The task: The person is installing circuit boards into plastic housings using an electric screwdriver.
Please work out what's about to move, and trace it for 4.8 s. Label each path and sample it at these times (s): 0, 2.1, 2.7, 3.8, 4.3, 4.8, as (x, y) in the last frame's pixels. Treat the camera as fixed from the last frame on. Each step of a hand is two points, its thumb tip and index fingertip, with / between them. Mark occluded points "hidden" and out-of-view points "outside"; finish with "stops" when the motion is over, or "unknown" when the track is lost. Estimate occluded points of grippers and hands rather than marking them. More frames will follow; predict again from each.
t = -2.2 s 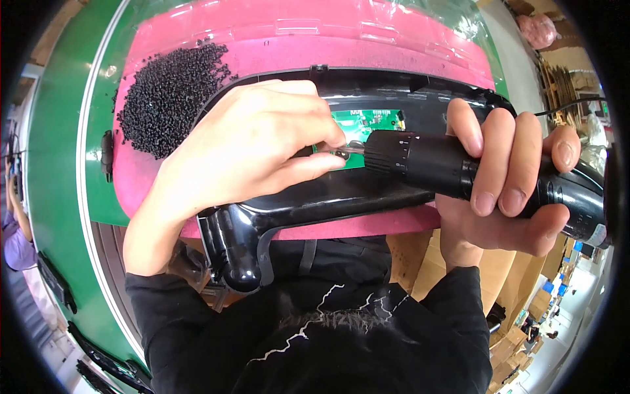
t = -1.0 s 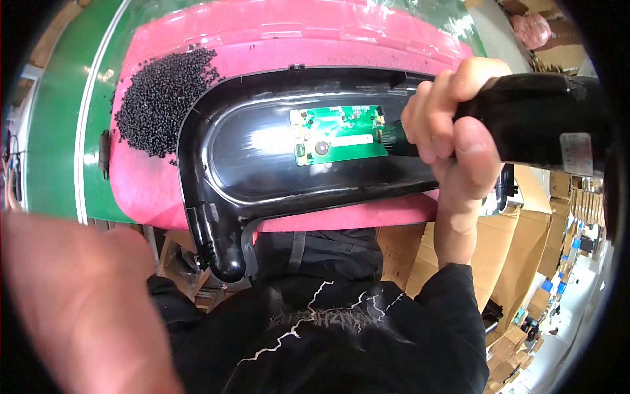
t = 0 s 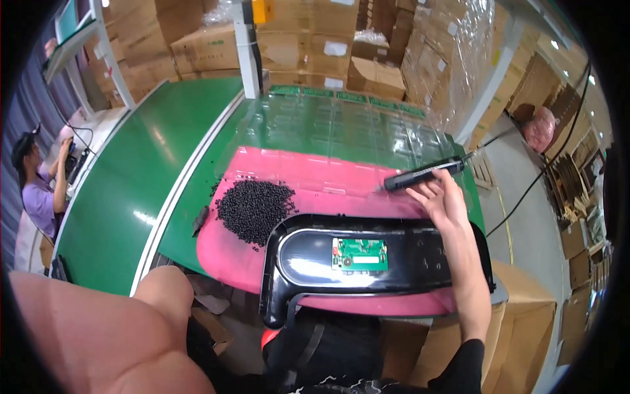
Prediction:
black plastic housing: hidden hidden (374, 287) (365, 285) (353, 273) (353, 273)
green circuit board: hidden hidden hidden (383, 88) (380, 221) (356, 273)
left hand: (74, 318)/(37, 282) (275, 166)/(286, 161) (331, 243)/(337, 230) (345, 226)/(347, 205) (339, 224)/(359, 188) (320, 266)/(341, 236)

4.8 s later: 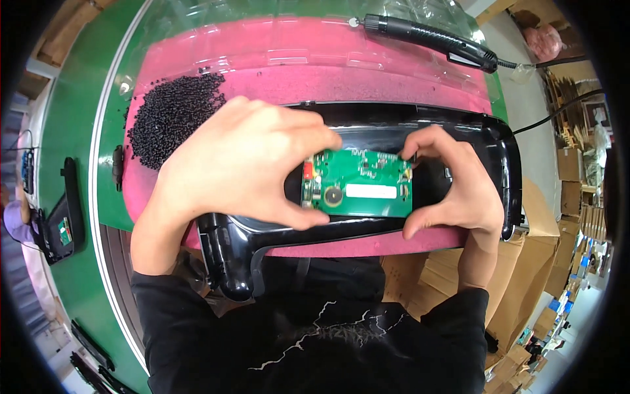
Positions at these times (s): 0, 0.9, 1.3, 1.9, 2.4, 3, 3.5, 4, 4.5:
black electric screwdriver: (430, 40) (430, 40) (430, 40) (430, 40) (447, 14) (470, 163) (487, 205) (482, 216) (489, 210)
green circuit board: (358, 183) (340, 182) (356, 178) (359, 163) stops
left hand: (304, 201)/(331, 141) (296, 197)/(311, 140) (292, 190)/(302, 138) (216, 105)/(219, 89) (223, 95)/(228, 84) (316, 148)/(331, 138) (327, 152)/(333, 136) (337, 169)/(360, 127) (328, 138)/(330, 122)
right hand: (400, 228)/(410, 153) (380, 193)/(386, 146) (378, 189)/(381, 141) (392, 61)/(401, 34) outside (596, 176)/(555, 108) (580, 308)/(589, 232) (570, 337)/(592, 254) unknown

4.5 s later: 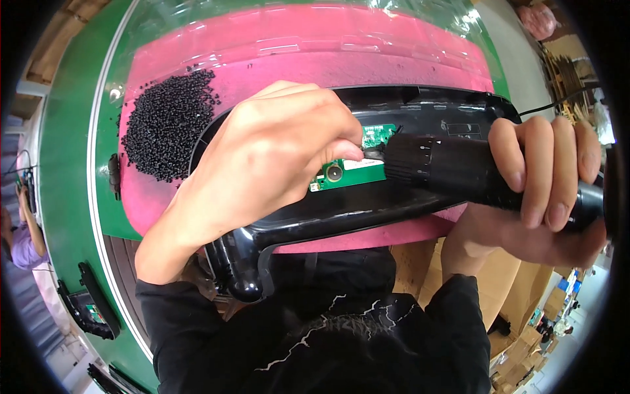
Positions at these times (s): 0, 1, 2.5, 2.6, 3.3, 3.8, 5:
black electric screwdriver: (487, 173) (478, 76) (484, 113) (482, 111) (454, 126) (419, 97) (330, 87)
left hand: (344, 147)/(346, 134) (313, 139)/(305, 130) (314, 118)/(310, 112) (314, 118)/(310, 112) (282, 129)/(277, 113) (249, 86)/(246, 76) (177, 132)/(173, 121)
right hand: (591, 245)/(585, 169) (472, 12)/(421, 8) (462, 52)/(420, 32) (462, 60)/(417, 34) (460, 30)/(435, 20) outside (129, 152)/(141, 82)

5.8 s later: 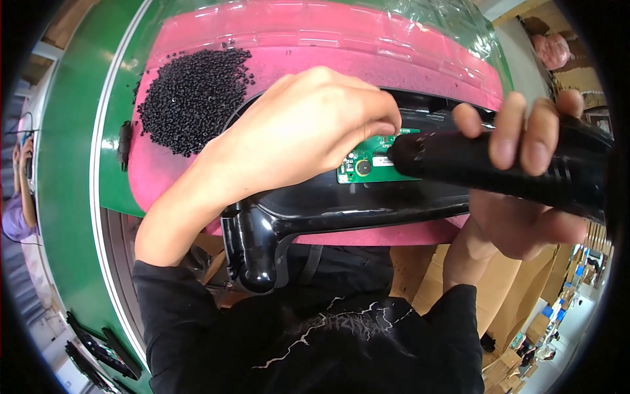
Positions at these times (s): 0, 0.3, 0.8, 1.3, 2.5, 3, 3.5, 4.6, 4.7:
black electric screwdriver: (497, 163) (477, 170) (459, 166) (481, 58) (514, 90) stops
black plastic housing: (379, 167) (379, 167) (379, 167) (321, 184) hidden (70, 248) stops
black plastic housing: hidden hidden hidden hidden (502, 283) (537, 273) (504, 215) (457, 219) (455, 217)
left hand: (375, 129)/(382, 118) (347, 107)/(353, 98) (271, 117)/(274, 105) (268, 115)/(264, 82) (54, 251)/(51, 236) (125, 177)/(116, 66) (495, 221)/(503, 199) (409, 175)/(441, 129) (415, 167)/(439, 128)
right hand: (560, 281)/(567, 100) (511, 301)/(479, 88) (308, 389)/(184, 132) (541, 74)/(515, 47) (502, 292)/(497, 294) (556, 295)/(549, 293) (500, 267)/(512, 260) (479, 13)/outside (484, 16)/outside

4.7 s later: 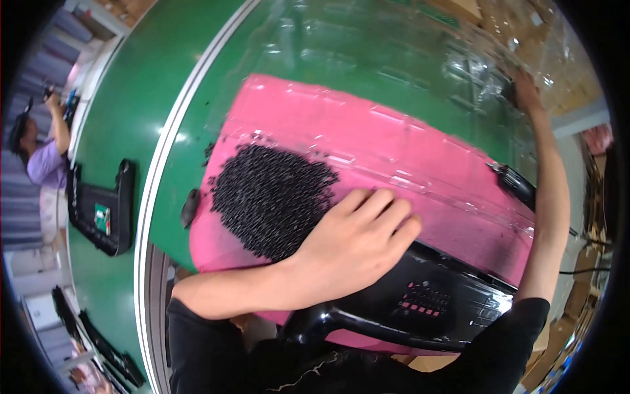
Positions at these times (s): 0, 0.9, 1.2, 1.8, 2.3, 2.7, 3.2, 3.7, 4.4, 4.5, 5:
black electric screwdriver: (520, 189) (520, 189) (520, 189) (520, 189) (520, 189) (520, 189) (520, 189) (554, 225) (456, 323) (453, 323) (485, 309)
black plastic housing: (418, 295) (400, 256) stops
green circuit board: (505, 68) (439, 218) (421, 247) (387, 254) (386, 255) (402, 260) (408, 245) stops
left hand: (375, 247)/(406, 218) (378, 260)/(432, 245) (368, 280)/(417, 257) (351, 280)/(387, 245) (347, 275)/(385, 241) (356, 278)/(389, 243) (283, 141)/(282, 129) (302, 123)/(302, 115) (377, 274)/(380, 257) (377, 274)/(382, 259) (388, 257)/(398, 246)
right hand: (521, 90)/(515, 68) (477, 285)/(475, 271) (473, 287)/(471, 279) (420, 298)/(444, 270) (418, 298)/(441, 269) (419, 302)/(442, 265) (504, 210)/(521, 198) (548, 230)/(571, 206) outside/(515, 349) outside/(512, 348) (511, 378)/(531, 319)

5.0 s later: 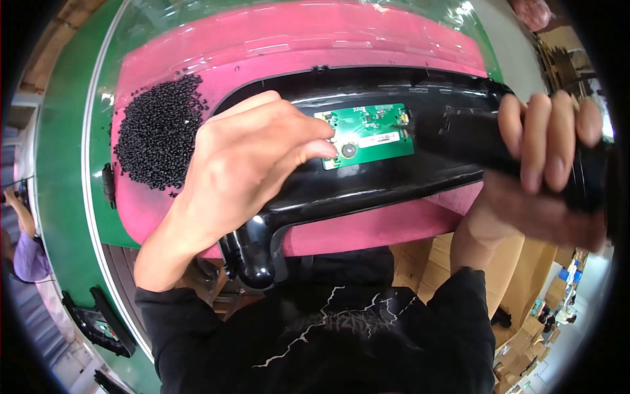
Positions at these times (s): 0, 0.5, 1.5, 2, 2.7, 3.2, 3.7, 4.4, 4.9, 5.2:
black electric screwdriver: (502, 143) (490, 93) (456, 99) (445, 128) (357, 99) (264, 59) (351, 120) (409, 160) (338, 186) (324, 217)
left hand: (328, 155)/(326, 133) (299, 128)/(322, 112) (284, 133)/(307, 102) (304, 151)/(316, 112) (257, 116)/(267, 86) (248, 142)/(254, 106) (260, 146)/(268, 114) (281, 140)/(280, 129) (264, 131)/(252, 129) (270, 148)/(261, 136)
right hand: (603, 233)/(580, 127) (579, 105)/(512, 48) (591, 124)/(543, 59) (601, 187)/(555, 80) (467, 160)/outside (252, 142)/outside (529, 274)/outside (524, 300)/outside (425, 342)/(356, 15) (403, 351)/(296, 116)

